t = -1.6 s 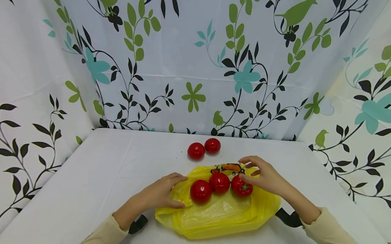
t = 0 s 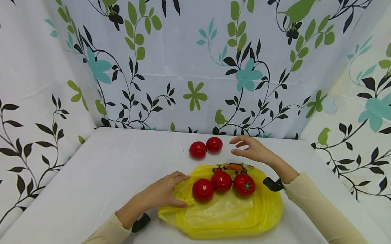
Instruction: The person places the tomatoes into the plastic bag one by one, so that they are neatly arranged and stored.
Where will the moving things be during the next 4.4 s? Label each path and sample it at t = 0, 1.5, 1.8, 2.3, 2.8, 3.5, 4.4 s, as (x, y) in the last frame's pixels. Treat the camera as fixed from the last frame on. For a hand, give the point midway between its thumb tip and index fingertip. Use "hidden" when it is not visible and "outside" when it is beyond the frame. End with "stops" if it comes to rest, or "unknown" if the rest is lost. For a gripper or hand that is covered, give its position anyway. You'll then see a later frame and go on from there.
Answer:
right hand: (228, 148) (213, 136) (211, 139) (209, 142) stops

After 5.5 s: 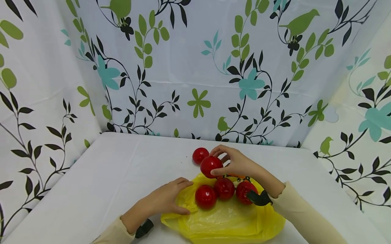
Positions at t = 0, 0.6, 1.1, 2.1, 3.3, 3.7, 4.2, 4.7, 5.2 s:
red tomato: (211, 167) (212, 181) (212, 197) (214, 218) (214, 226) stops
right hand: (207, 164) (209, 177) (209, 192) (210, 214) (211, 217) (212, 207) (212, 186) (210, 171) (210, 164)

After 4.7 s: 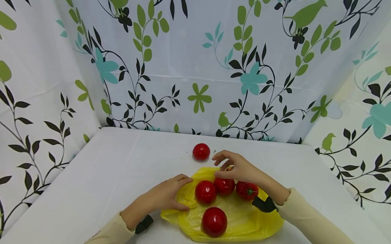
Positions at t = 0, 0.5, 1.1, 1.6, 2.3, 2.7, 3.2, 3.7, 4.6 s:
right hand: (210, 168) (210, 161) (206, 153) (202, 149) (196, 148) (196, 149) (197, 150) (197, 148) (200, 150)

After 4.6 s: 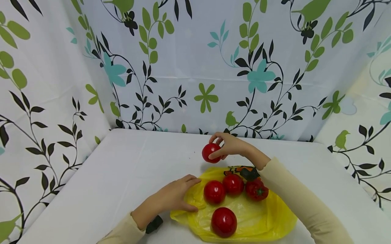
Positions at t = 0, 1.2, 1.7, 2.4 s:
red tomato: (212, 153) (228, 173) (237, 183) (248, 204)
right hand: (207, 150) (222, 170) (232, 181) (242, 201)

